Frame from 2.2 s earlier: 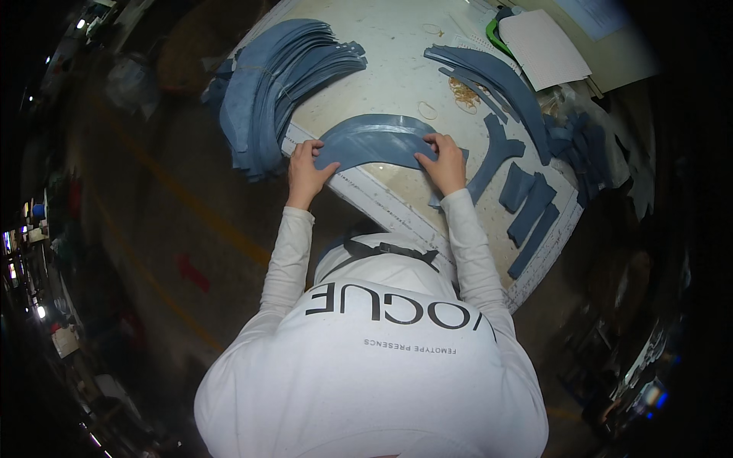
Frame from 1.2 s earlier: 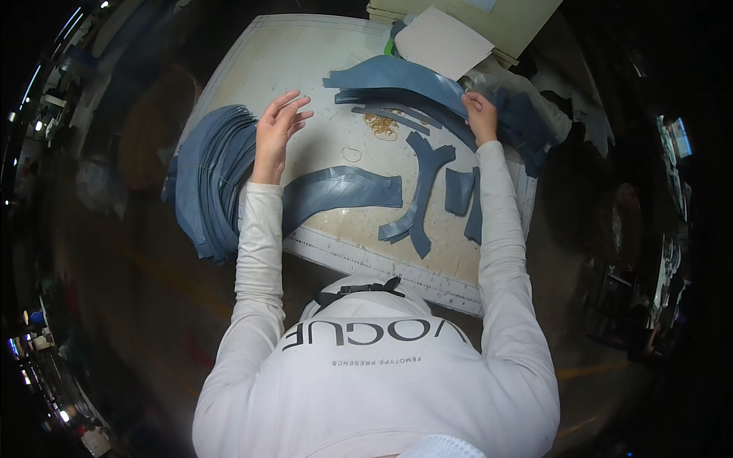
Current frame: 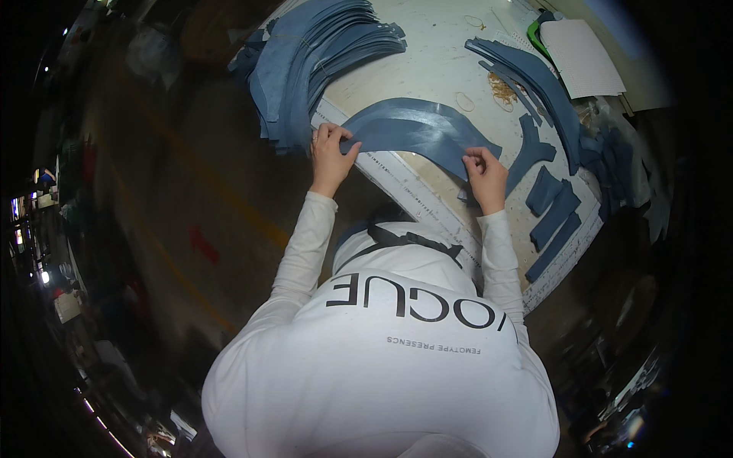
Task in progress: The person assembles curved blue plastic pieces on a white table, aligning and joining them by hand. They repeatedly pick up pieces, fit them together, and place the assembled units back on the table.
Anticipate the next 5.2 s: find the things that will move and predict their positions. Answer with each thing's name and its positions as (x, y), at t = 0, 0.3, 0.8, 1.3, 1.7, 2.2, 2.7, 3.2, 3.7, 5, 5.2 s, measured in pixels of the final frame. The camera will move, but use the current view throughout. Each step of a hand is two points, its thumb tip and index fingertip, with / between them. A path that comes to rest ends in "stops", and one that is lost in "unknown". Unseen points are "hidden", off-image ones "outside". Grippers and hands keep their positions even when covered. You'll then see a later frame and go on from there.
curved blue piece: (407, 126) (401, 180) (408, 123) (406, 125) (489, 103) (546, 79) (542, 77) (542, 77) (542, 77) hidden hidden
curved blue piece: hidden (415, 114) (415, 114) (415, 114) (415, 114) (415, 114) (424, 124) (409, 140) (429, 122) (539, 82) (537, 79)
left hand: (357, 145)/(348, 134) (352, 186)/(344, 183) (348, 135)/(342, 122) (368, 134)/(355, 101) (415, 122)/(417, 116) (435, 32)/(434, 26) (368, 134)/(360, 117) (361, 143)/(351, 131) (368, 127)/(367, 114) (443, 43)/(444, 35) (396, 72)/(394, 64)
right hand: (466, 161)/(469, 154) (464, 199)/(466, 192) (456, 141)/(460, 132) (446, 132)/(452, 127) (542, 115)/(541, 101) (576, 120)/(575, 105) (531, 130)/(534, 123) (453, 165)/(465, 162) (477, 156)/(486, 158) (568, 137)/(568, 124) (569, 141)/(572, 130)

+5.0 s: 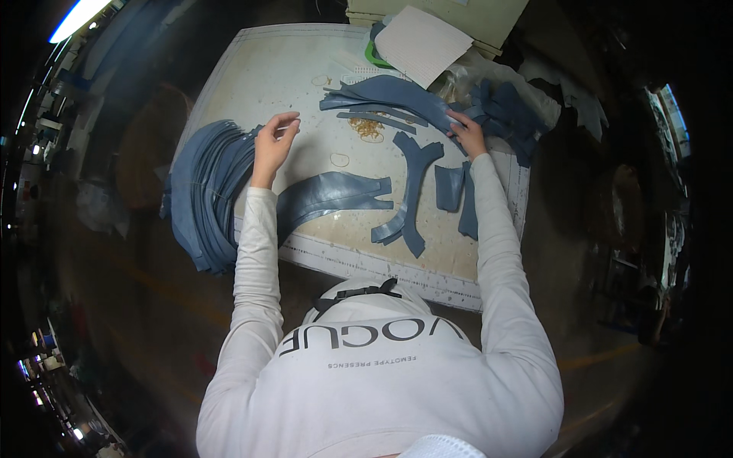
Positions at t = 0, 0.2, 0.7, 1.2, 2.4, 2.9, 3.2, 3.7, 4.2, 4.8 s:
curved blue piece: (330, 188) (330, 188) (311, 191) (327, 238) (330, 170) (398, 91) stops
curved blue piece: hidden hidden hidden (319, 195) (319, 195) (319, 195) (319, 195) (306, 197) (313, 194) (309, 241)
left hand: (295, 123)/(294, 115) (276, 168)/(273, 160) (278, 218)/(266, 205) (282, 261)/(276, 261) (289, 194)/(288, 189) (270, 142)/(274, 135) (262, 203)/(256, 199) (282, 225)/(268, 217) (287, 221)/(278, 218) (283, 274)/(274, 273)
right hand: (450, 122)/(445, 110) (453, 124)/(451, 112) (353, 196)/(356, 177) (370, 227)/(378, 223) (372, 153)/(375, 148) (446, 109)/(449, 108) (416, 132)/(417, 124) (358, 193)/(361, 175) (362, 194)/(366, 176) (353, 235)/(351, 218)

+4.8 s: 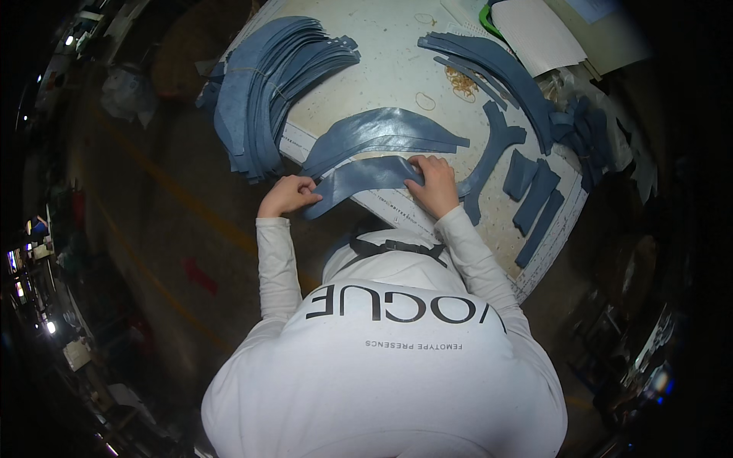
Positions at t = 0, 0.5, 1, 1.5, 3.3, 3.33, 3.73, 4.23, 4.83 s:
curved blue piece: (366, 174) (376, 121) (379, 124) (413, 128) (497, 59) (497, 59) (497, 59) (497, 59) hidden
curved blue piece: (384, 125) (384, 125) (384, 125) (384, 125) (370, 198) (370, 197) (371, 141) (412, 126) (509, 68)
left hand: (320, 199)/(310, 195) (327, 139)/(320, 136) (331, 135)/(321, 129) (366, 147)/(350, 136) (321, 207)/(318, 199) (319, 204)/(317, 197) (319, 155)/(310, 140) (342, 142)/(339, 124) (452, 79)/(450, 72)
right hand: (409, 183)/(413, 165) (422, 124)/(426, 117) (421, 125)/(427, 118) (466, 145)/(459, 137) (430, 192)/(436, 188) (430, 191)/(436, 188) (427, 146)/(432, 129) (445, 122)/(446, 117) (541, 115)/(542, 114)

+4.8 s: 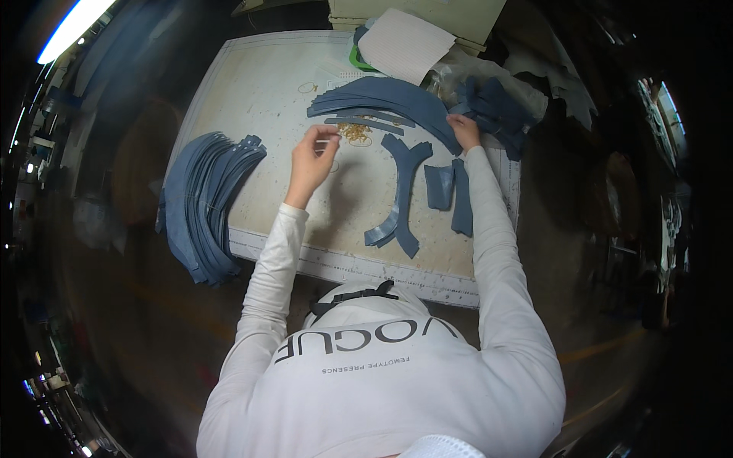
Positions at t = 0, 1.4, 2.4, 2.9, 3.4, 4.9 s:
stack of forked blue pieces: (403, 195) (320, 197) (325, 201) stops
white sticker sheet: (405, 45) (405, 46) (309, 145) (296, 162) (316, 201) (315, 204)
white sticker sheet: hidden hidden (314, 92) (401, 31) (375, 54) (375, 54)
left hand: (336, 137)/(334, 131) (315, 204)/(310, 187) (283, 169)/(299, 165) (270, 188)/(290, 177) (314, 232)/(321, 231) (315, 229)/(321, 226)
right hand: (445, 117)/(446, 115) (434, 56)/(444, 45) (364, 100)/(367, 102) (446, 44)/(449, 39) (329, 225)/(326, 219) (324, 229)/(313, 209)

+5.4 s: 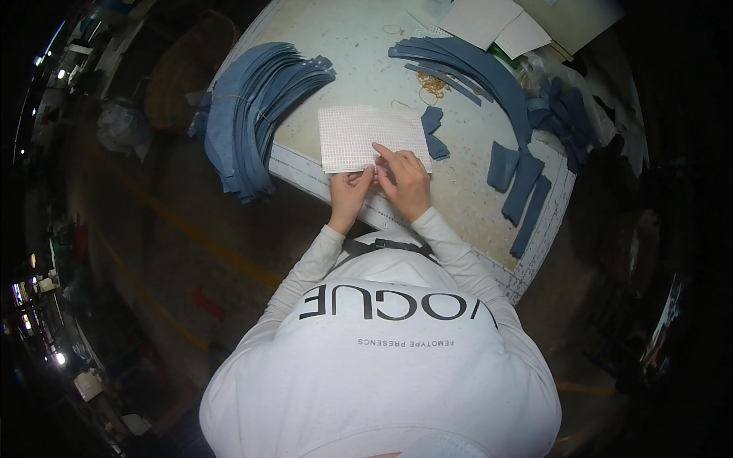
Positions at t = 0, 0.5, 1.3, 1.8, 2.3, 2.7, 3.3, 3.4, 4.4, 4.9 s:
stack of forked blue pieces: (432, 133) (432, 133) (432, 133) (432, 133) (432, 133) (432, 133) (401, 132) (403, 128) (407, 117) (402, 119)
white sticker sheet: (372, 139) (379, 142) (379, 142) (375, 134) (416, 192) stops
left hand: (370, 167)/(373, 164) (366, 167)/(373, 166) (361, 165)/(371, 170) (367, 157)/(378, 155) (369, 210)/(378, 214) (354, 199)/(352, 203) (414, 146)/(421, 132) (414, 145)/(420, 133) (413, 133)/(417, 127) (417, 138)/(416, 128)
right hand: (383, 169)/(377, 144) (377, 171)/(374, 141) (371, 168)/(360, 136) (391, 152)/(406, 109) (490, 139)/(496, 123) (448, 159)/(453, 153) (432, 152)/(436, 151) (437, 148)/(440, 148) (437, 116)/(427, 84) (437, 110)/(435, 78)

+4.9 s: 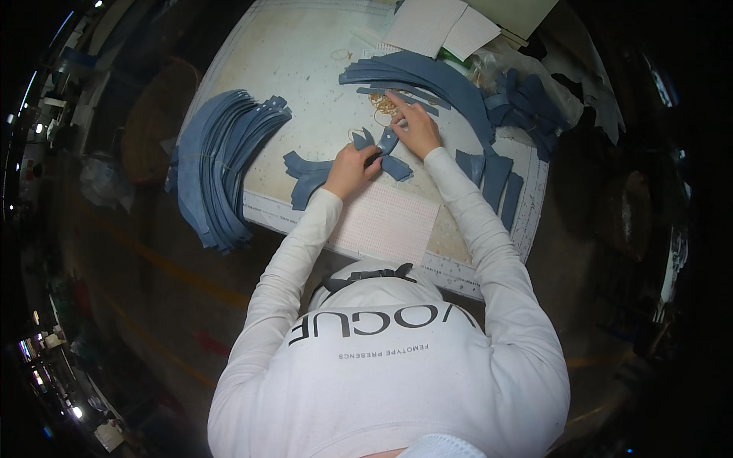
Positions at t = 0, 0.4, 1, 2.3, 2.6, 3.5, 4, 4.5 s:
right hand: (396, 129)/(387, 98) (400, 173)/(409, 158) (414, 164)/(423, 141) (391, 134)/(374, 119) (404, 126)/(399, 104) (397, 169)/(400, 141) (411, 155)/(406, 135) (394, 130)/(404, 114)

